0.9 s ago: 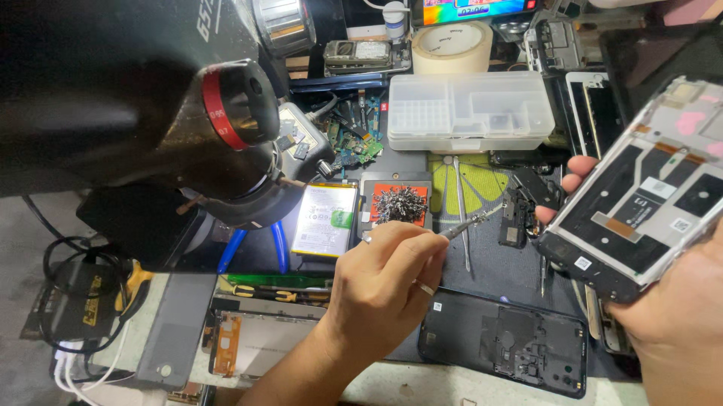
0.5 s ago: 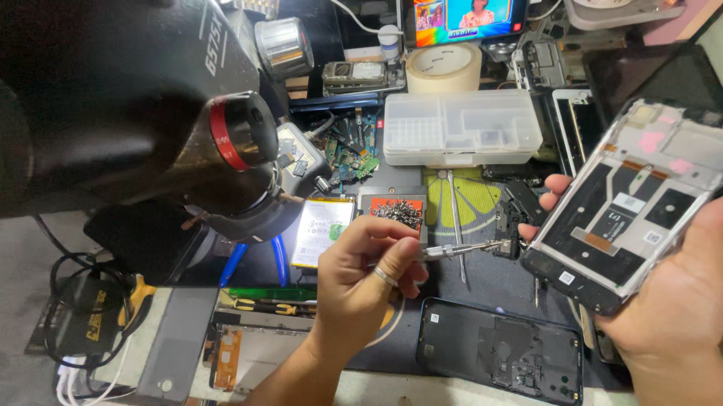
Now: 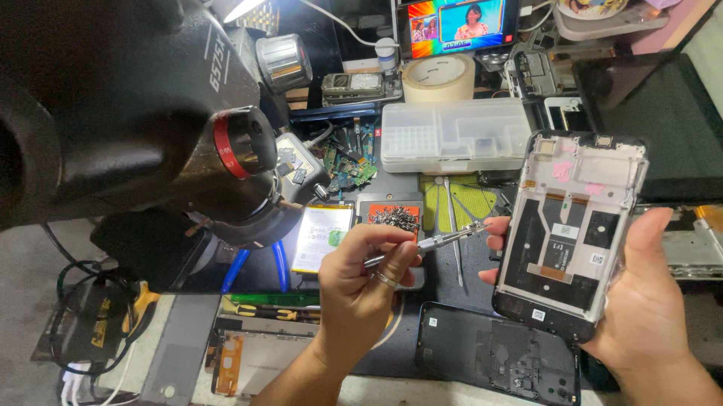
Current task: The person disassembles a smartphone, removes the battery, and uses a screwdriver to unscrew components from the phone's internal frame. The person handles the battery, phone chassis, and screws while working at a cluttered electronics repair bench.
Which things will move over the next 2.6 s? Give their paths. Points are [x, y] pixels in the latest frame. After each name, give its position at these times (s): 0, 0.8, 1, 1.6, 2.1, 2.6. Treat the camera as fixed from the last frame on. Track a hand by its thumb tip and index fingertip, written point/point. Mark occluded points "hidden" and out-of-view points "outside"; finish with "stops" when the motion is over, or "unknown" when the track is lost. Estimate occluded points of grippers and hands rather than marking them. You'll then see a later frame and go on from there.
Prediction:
smartphone chassis with exposed internal frame: [569, 235] [594, 216] [592, 215] [573, 219] [564, 226] [568, 229]
slim metal screwdriver tool: [425, 245] [513, 317] [519, 320] stops
left hand: [412, 251]/[408, 241] [484, 334]/[498, 318] [499, 337]/[512, 325] [495, 364]/[512, 345] [508, 349]/[514, 318] [493, 347]/[502, 326]
right hand: [672, 207]/[530, 192] [707, 195]/[560, 175] [702, 192]/[559, 176] [661, 202]/[535, 188] [644, 211]/[528, 194] [649, 215]/[534, 195]

